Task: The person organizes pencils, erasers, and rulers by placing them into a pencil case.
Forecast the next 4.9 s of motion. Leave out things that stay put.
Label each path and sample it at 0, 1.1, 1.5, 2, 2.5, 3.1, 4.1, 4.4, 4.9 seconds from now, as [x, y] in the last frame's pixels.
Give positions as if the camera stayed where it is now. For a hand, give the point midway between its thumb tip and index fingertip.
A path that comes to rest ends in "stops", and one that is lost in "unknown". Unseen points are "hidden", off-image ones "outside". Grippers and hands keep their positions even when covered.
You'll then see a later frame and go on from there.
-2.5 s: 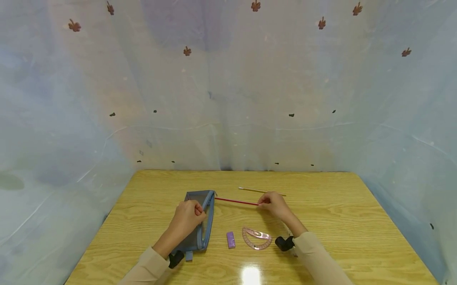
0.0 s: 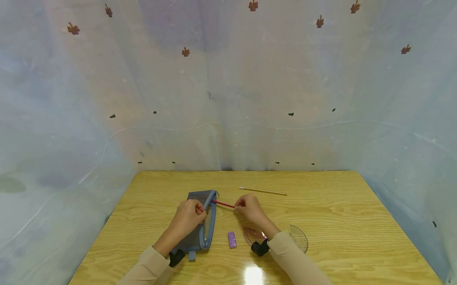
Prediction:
red pencil: [223, 204] [220, 206] [218, 207] [215, 210] [213, 211] [212, 212] [210, 213] [209, 215] [207, 218]
right hand: [231, 209] [225, 212] [223, 215] [220, 218] [219, 220] [217, 219] [213, 221] [211, 223] [208, 226]

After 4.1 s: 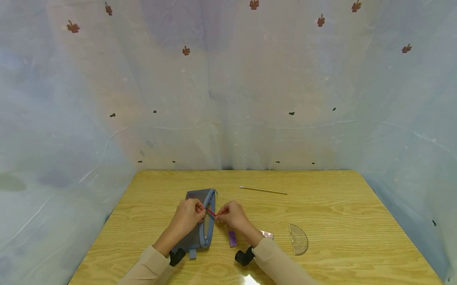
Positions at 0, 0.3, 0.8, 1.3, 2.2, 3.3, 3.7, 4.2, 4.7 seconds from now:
red pencil: [211, 212] [209, 214] [208, 217] [206, 219] [205, 225] stops
right hand: [214, 220] [212, 222] [209, 225] [207, 227] [205, 228] [215, 221] [221, 216] [226, 212] [233, 209]

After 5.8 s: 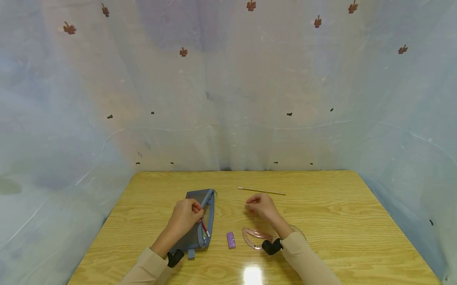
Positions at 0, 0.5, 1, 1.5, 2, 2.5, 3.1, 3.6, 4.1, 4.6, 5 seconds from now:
right hand: [244, 206] [249, 204] [256, 202] [260, 200] [263, 199] [266, 197] [270, 195] [274, 194] [276, 192] stops

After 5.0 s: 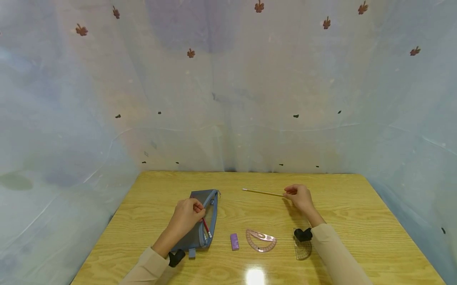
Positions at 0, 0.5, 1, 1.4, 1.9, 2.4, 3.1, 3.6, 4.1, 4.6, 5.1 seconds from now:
yellow pencil: [266, 192] [266, 192] [266, 192] [265, 192] [265, 192] [265, 193] [266, 192] [266, 193] [264, 193] [261, 195] [256, 197]
right hand: [283, 194] [280, 194] [280, 195] [279, 195] [278, 196] [279, 197] [279, 197] [279, 198] [277, 199] [275, 200] [271, 201]

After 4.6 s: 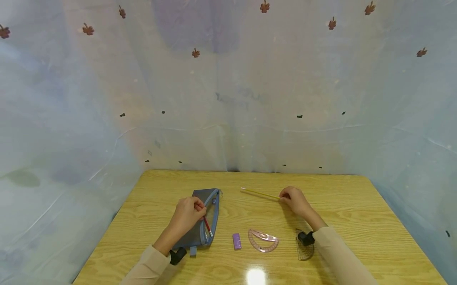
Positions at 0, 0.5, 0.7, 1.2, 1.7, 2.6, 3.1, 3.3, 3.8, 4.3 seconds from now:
yellow pencil: [264, 195] [259, 197] [256, 199] [252, 202] [247, 203] [237, 204] [232, 204] [231, 204] [228, 203] [226, 203]
right hand: [278, 200] [274, 201] [272, 203] [268, 204] [264, 206] [253, 207] [246, 207] [244, 208] [238, 207] [234, 207]

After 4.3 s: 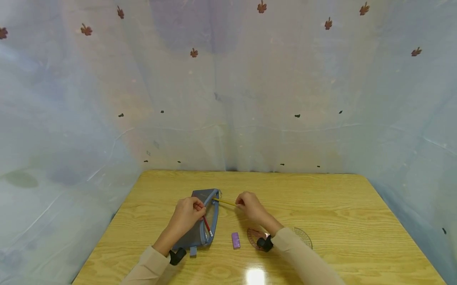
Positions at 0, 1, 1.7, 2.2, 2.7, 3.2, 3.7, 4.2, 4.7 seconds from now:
yellow pencil: [224, 202] [221, 204] [218, 205] [215, 208] [214, 210] stops
right hand: [233, 206] [227, 208] [224, 211] [221, 214] [218, 217] [216, 219] stops

